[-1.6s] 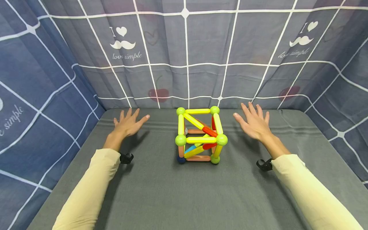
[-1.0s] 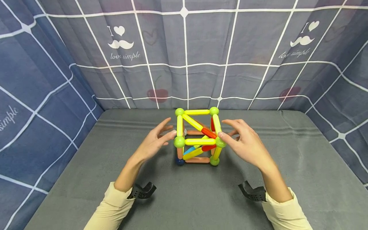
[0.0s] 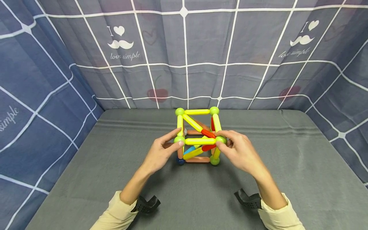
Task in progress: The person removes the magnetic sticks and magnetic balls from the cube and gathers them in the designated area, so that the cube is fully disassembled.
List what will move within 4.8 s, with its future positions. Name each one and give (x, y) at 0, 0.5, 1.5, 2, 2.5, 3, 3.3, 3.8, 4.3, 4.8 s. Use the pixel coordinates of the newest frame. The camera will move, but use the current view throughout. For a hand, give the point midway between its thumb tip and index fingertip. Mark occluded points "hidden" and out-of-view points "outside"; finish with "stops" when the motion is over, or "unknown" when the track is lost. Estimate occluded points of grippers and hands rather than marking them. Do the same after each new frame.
green magnetic ball: (221, 141) (220, 142) (220, 143) (221, 144) (223, 145) (224, 144) (224, 143) (224, 143) (239, 141) (240, 142)
short red magnetic stick: (208, 134) (208, 134) (208, 133) (210, 133) (211, 134) (212, 134) (214, 132) (215, 132) (226, 135) (228, 132)
short red magnetic stick: (209, 148) (209, 148) (209, 149) (211, 152) (214, 154) (215, 153) (216, 152) (216, 151) (228, 150) (227, 148)
right hand: (214, 140) (215, 141) (216, 141) (218, 142) (220, 142) (222, 141) (221, 140) (221, 139) (233, 139) (236, 138)

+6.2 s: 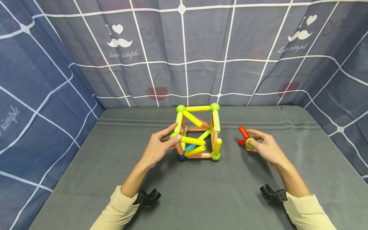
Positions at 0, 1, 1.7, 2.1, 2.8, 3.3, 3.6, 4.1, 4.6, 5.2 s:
green magnetic ball: (251, 143) (253, 150) (254, 145) (247, 130) (240, 130) stops
short red magnetic stick: (244, 133) (246, 144) (248, 148) stops
short red magnetic stick: (242, 142) (243, 149) stops
right hand: (247, 137) (248, 147) (248, 140) (245, 128) (241, 128) (250, 137) (250, 143) (249, 146) (247, 146) (235, 147)

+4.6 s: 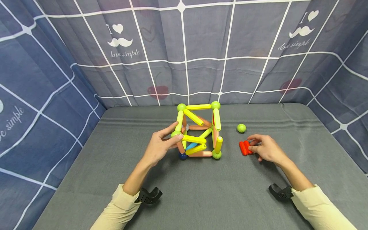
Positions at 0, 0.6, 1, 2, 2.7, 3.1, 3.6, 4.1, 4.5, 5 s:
long yellow magnetic stick: (219, 145) (219, 145) (219, 145) (221, 144) (256, 151) (256, 173) (253, 174) stops
right hand: (248, 144) (236, 145) (217, 148) (217, 145) (252, 148) (251, 165) (247, 167) (246, 169) (247, 162) (224, 121)

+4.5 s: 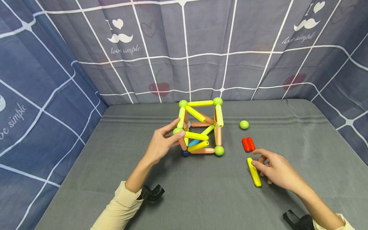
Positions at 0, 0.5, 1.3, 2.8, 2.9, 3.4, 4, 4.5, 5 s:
long light green magnetic stick: (219, 116) (219, 116) (219, 117) (251, 153) (255, 157) (262, 167) (261, 169) stops
right hand: (250, 159) (226, 117) (217, 114) (248, 148) (251, 151) (256, 161) (255, 164) stops

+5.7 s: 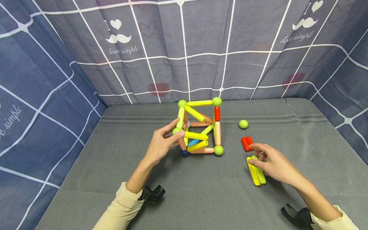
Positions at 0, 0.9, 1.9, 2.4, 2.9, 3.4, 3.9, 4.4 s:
long yellow magnetic stick: (196, 135) (196, 137) (204, 138) (217, 145) (225, 149) (246, 155) (264, 163) (266, 167)
right hand: (247, 155) (190, 139) (197, 139) (210, 142) (220, 144) (240, 149) (258, 156) (261, 160)

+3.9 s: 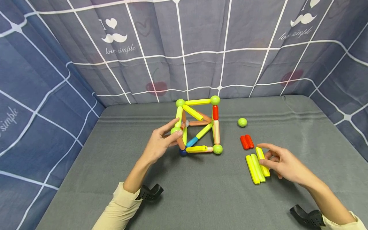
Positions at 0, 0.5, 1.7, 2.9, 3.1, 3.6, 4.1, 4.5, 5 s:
long yellow magnetic stick: (263, 162) (265, 165) (263, 167) hidden hidden hidden hidden hidden (264, 173)
long yellow magnetic stick: (193, 112) (193, 112) (193, 112) (192, 112) (194, 112) (196, 110) (201, 112) (214, 121) (221, 131)
right hand: (257, 155) (260, 158) (261, 156) (195, 118) (197, 117) (200, 113) (206, 114) (218, 123) (223, 128)

